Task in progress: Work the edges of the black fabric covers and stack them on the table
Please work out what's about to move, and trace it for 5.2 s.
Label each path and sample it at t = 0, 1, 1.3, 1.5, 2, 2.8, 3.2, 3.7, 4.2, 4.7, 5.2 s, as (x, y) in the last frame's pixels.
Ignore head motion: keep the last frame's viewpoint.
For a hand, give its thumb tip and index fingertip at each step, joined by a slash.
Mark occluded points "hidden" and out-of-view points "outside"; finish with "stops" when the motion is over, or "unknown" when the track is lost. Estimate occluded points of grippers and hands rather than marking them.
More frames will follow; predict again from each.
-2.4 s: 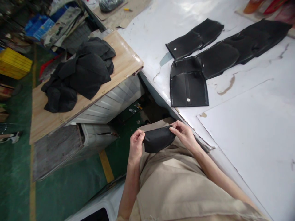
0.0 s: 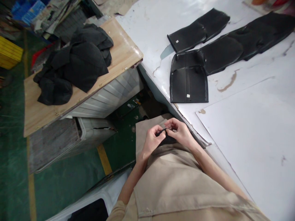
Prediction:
black fabric cover: (167, 138) (168, 137) (167, 137) (167, 138) (166, 136) (166, 137) (166, 137) (161, 136) (160, 136) stops
left hand: (166, 131)/(164, 135) (165, 132)/(164, 135) (165, 131)/(164, 135) (164, 131)/(165, 134) (166, 132)/(167, 133) (165, 131)/(166, 134) (165, 131)/(166, 136) (159, 130)/(156, 136) (155, 128)/(153, 135) (147, 126)/(147, 133) (148, 126)/(148, 133)
right hand: (167, 130)/(166, 125) (169, 129)/(167, 127) (169, 140)/(169, 134) (169, 135)/(169, 135) (169, 130)/(170, 132) (168, 129)/(170, 132) (168, 129)/(169, 133) (166, 132)/(168, 132) (167, 134)/(170, 134) (171, 131)/(173, 132) (167, 126)/(170, 130)

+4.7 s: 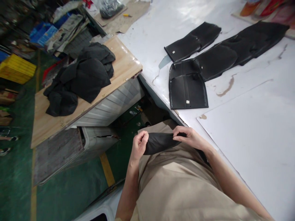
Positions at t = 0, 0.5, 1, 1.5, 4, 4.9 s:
black fabric cover with white tag: (188, 91) (188, 91) (188, 91) (188, 91) (188, 91) (180, 112)
left hand: (148, 134)/(148, 141) (149, 134)/(149, 141) (141, 132)/(142, 140) (141, 132)/(145, 134) unknown
right hand: (172, 138)/(174, 139) (168, 133)/(171, 137) (177, 129)/(176, 131) (178, 123)/(177, 131) (178, 124)/(177, 124) (186, 113)/(184, 111)

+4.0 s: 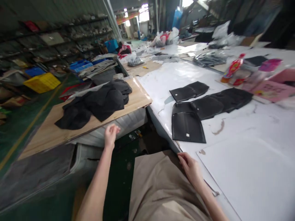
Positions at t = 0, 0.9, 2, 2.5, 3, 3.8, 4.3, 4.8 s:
black fabric cover with white tag: (188, 127) (182, 144) (156, 168) (153, 165) (152, 162) (161, 164) (159, 168) (161, 170)
right hand: (179, 156)/(178, 156) (187, 146)/(184, 144) (175, 153)/(173, 147) (170, 156)/(168, 156) (173, 159)/(169, 160) (178, 164)/(181, 163) (178, 157)/(178, 158) (178, 153)/(172, 151)

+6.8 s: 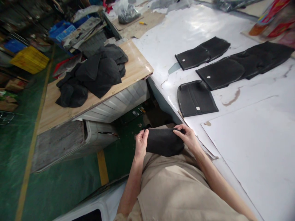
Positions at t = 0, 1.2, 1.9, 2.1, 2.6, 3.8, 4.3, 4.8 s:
black fabric cover with white tag: (165, 142) (167, 139) (167, 143) (168, 143) (168, 143) (170, 144) (174, 146) (175, 146)
left hand: (147, 130)/(149, 135) (150, 132)/(152, 132) (167, 135)/(165, 139) (165, 135)/(165, 139) (167, 132)/(167, 138) (173, 135)/(171, 138) (176, 137)/(173, 140) (175, 138)/(174, 141)
right hand: (174, 130)/(179, 132) (175, 131)/(179, 133) (174, 141)/(179, 140) (175, 137)/(180, 137) (172, 137)/(176, 139) (176, 137)/(177, 138) (176, 137)/(175, 133) (177, 138)/(175, 133)

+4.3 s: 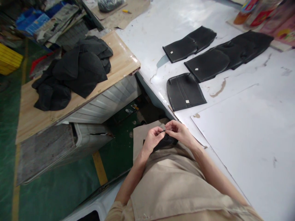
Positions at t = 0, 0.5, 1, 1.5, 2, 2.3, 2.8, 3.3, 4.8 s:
black fabric cover with white tag: (165, 141) (166, 140) (166, 141) (166, 141) (165, 141) (165, 140) (165, 139) (165, 140) (155, 139)
left hand: (166, 132)/(164, 135) (166, 133)/(165, 135) (166, 133)/(165, 135) (167, 134)/(165, 136) (164, 131)/(163, 137) (163, 128)/(161, 136) (160, 127)/(164, 136) (167, 134)/(165, 136) (150, 130)/(146, 138)
right hand: (166, 132)/(166, 128) (167, 132)/(166, 128) (167, 132)/(166, 129) (167, 133)/(167, 131) (167, 133)/(167, 131) (171, 138)/(170, 134) (169, 132)/(170, 134) (170, 131)/(170, 134) (166, 131)/(168, 134)

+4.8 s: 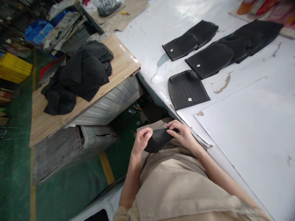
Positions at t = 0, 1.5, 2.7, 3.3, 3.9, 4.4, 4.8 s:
black fabric cover with white tag: (158, 139) (159, 136) (162, 136) (161, 138) (162, 138) (164, 139) (167, 139)
left hand: (152, 130)/(149, 138) (144, 130)/(145, 135) (162, 129)/(162, 133) (160, 130)/(160, 133) (160, 130)/(160, 133) (161, 131)/(160, 134) (164, 132)/(162, 136)
right hand: (168, 130)/(171, 134) (168, 127)/(173, 131) (163, 135)/(167, 135) (163, 137)/(168, 134) (164, 134)/(166, 134) (165, 133)/(165, 132) (165, 132)/(165, 128)

